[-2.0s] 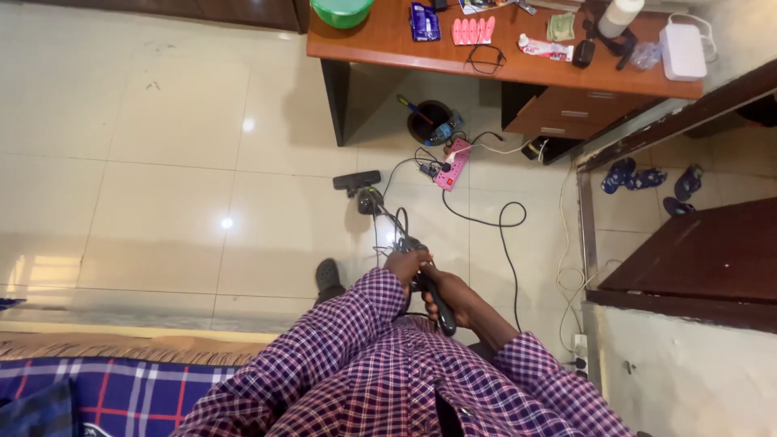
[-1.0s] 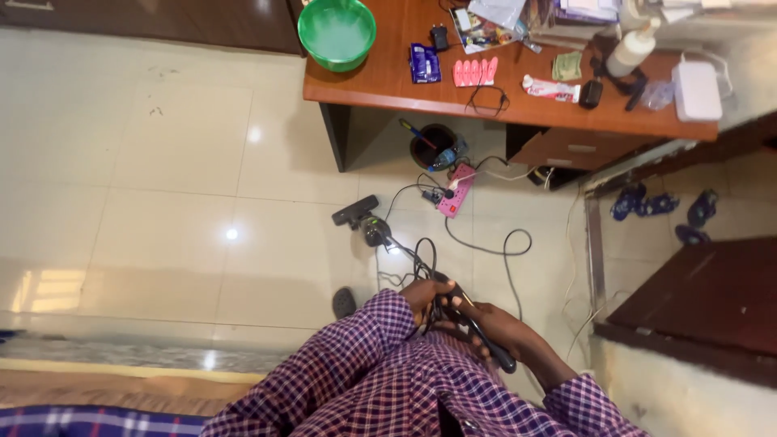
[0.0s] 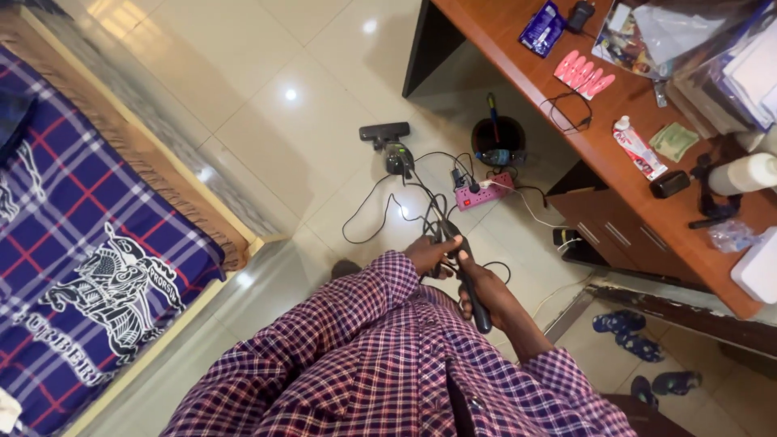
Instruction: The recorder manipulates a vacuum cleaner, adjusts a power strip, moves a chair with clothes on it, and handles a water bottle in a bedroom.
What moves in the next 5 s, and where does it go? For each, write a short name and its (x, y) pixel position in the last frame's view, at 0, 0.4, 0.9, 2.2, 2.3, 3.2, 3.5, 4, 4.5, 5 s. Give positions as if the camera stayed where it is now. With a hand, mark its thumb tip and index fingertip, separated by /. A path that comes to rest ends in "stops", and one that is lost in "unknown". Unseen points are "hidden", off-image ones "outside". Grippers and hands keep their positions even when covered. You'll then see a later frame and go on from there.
black stick vacuum cleaner: (399, 161) (391, 185) (375, 200) (400, 207) (401, 202) (388, 193) (387, 195) (392, 209) (402, 216) (395, 218)
black vacuum power cord: (435, 221) (434, 242) (398, 265) (423, 271) (435, 266) (458, 270) (449, 263) (427, 271) (424, 236) (441, 271)
left hand: (460, 238)/(456, 253) (455, 271)/(434, 289) (384, 253)/(388, 254) (462, 331)/(439, 325) (444, 321)/(434, 316) (370, 258)/(361, 265) (369, 270)/(357, 238) (407, 236)/(426, 230) (425, 226)/(427, 225) (398, 240)/(412, 244)
right hand: (466, 254)/(454, 277) (465, 269)/(451, 291) (447, 240)/(433, 260) (454, 259)/(441, 269) (462, 255)/(453, 264) (482, 260)/(479, 272) (467, 252)/(463, 253) (442, 255)/(435, 261) (441, 263)/(433, 266) (449, 256)/(447, 260)

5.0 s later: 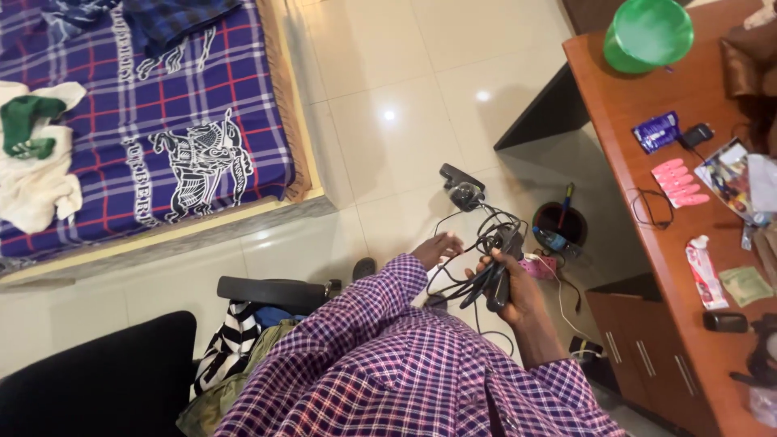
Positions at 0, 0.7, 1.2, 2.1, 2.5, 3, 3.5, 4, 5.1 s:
black stick vacuum cleaner: (467, 197) (471, 192) (482, 200) (489, 213) (478, 229) (477, 241) (510, 234) (554, 296) (515, 262)
black vacuum power cord: (482, 261) (492, 267) (499, 291) (489, 304) (498, 331) (508, 338) (560, 319) (628, 368) (560, 351)
left hand: (450, 230)/(458, 243) (443, 274)/(437, 248) (407, 241)/(403, 263) (497, 272)/(510, 301) (535, 332)/(529, 362) (546, 337)/(539, 365) (576, 302)/(582, 328) (635, 348)/(646, 362) (578, 336)/(576, 340)
right hand: (497, 251)/(492, 256) (531, 248)/(528, 251) (541, 267)/(538, 269) (486, 308)/(487, 306) (507, 351)/(502, 357) (534, 346)/(517, 366) (588, 315)/(570, 340) (685, 384)/(676, 416) (586, 390)/(579, 362)

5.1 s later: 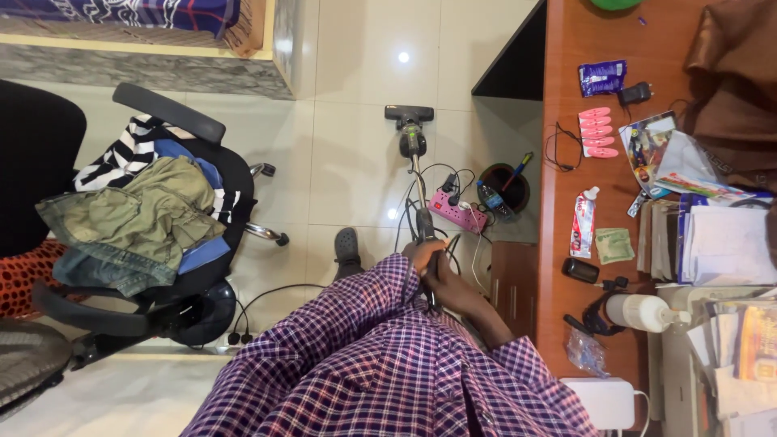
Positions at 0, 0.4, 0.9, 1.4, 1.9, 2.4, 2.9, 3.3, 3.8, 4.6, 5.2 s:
black stick vacuum cleaner: (413, 144) (422, 150) (411, 172) (368, 175) (345, 146) (325, 176) (316, 183) (292, 135) (260, 163) (253, 114) (258, 54)
black vacuum power cord: (424, 243) (421, 249) (402, 249) (372, 249) (347, 220) (326, 256) (326, 259) (306, 209) (272, 255) (274, 191) (283, 130)
left hand: (448, 238)/(449, 246) (438, 251)/(432, 256) (424, 277)/(419, 274) (389, 281)/(373, 272) (357, 250)/(348, 247) (337, 292)/(324, 280) (344, 291)/(336, 290) (318, 238)/(303, 234) (275, 285)/(266, 278) (279, 216)/(267, 212) (296, 149)/(285, 150)
right hand: (424, 270)/(435, 254) (469, 250)/(465, 247) (411, 226)/(404, 242) (374, 228)/(371, 236) (352, 199)/(349, 206) (328, 237)/(326, 246) (323, 238)/(322, 251) (306, 189)/(302, 200) (273, 235)/(271, 247) (275, 172)/(274, 181) (280, 115)/(278, 124)

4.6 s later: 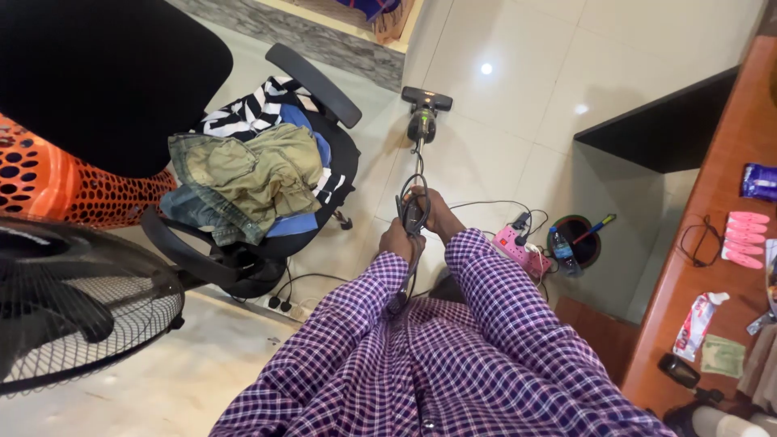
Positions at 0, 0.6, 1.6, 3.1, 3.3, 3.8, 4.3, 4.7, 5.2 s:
black stick vacuum cleaner: (421, 129) (446, 73) (446, 71) (435, 189) (462, 180) (516, 161) (525, 182) (546, 168) (570, 146)
black vacuum power cord: (413, 206) (441, 151) (440, 157) (380, 254) (405, 238) (455, 206) (463, 228) (473, 197) (493, 157)
left hand: (423, 237)/(407, 228) (454, 176)/(440, 172) (461, 176)/(446, 175) (366, 286)/(365, 269) (390, 260)/(391, 248) (444, 221)/(442, 216) (450, 255)/(449, 235) (452, 211)/(455, 195) (479, 156)/(478, 151)
right hand: (411, 184)/(407, 193) (438, 134)/(434, 142) (431, 145)/(430, 151) (398, 233)/(385, 239) (421, 219)/(416, 222) (465, 193)/(459, 194) (464, 216)/(460, 220) (462, 198)/(464, 193) (501, 163)/(499, 161)

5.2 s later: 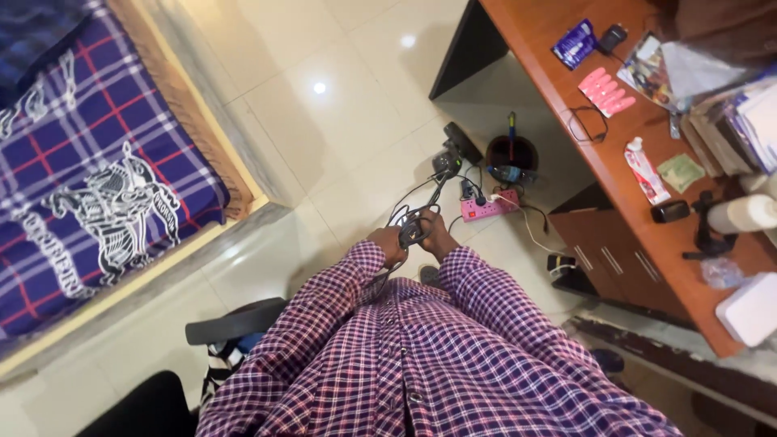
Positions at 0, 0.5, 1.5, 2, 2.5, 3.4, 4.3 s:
black stick vacuum cleaner: (446, 164) (417, 181) (478, 121) (519, 77) (505, 106) (457, 80) (394, 129)
black vacuum power cord: (409, 225) (378, 253) (435, 184) (481, 142) (495, 109) (392, 136) (327, 186)
left hand: (404, 253)/(398, 245) (373, 283)/(370, 267) (436, 207)/(426, 198) (485, 155)/(477, 151) (503, 119)/(490, 113) (383, 149)/(380, 142) (310, 205)/(311, 192)
right hand: (416, 211)/(413, 211) (389, 235)/(379, 239) (446, 172)/(442, 176) (492, 130)/(489, 134) (508, 98)/(498, 103) (409, 128)/(405, 133) (350, 173)/(337, 173)

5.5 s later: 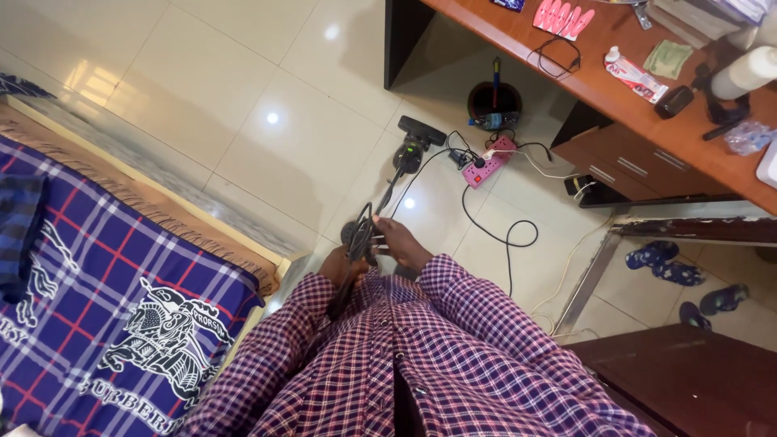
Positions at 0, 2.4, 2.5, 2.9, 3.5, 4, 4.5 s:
black stick vacuum cleaner: (407, 160) (392, 159) (394, 162) (393, 143) (404, 125) (400, 129) (383, 112)
black vacuum power cord: (359, 237) hidden (310, 345) (325, 266) (326, 190) (341, 164) (348, 102)
right hand: (375, 216)/(368, 223) (378, 175)/(394, 167) (375, 177)/(392, 167) (370, 183)/(372, 172) (345, 187)/(335, 155) (355, 170)/(344, 149) (349, 118)/(355, 97)

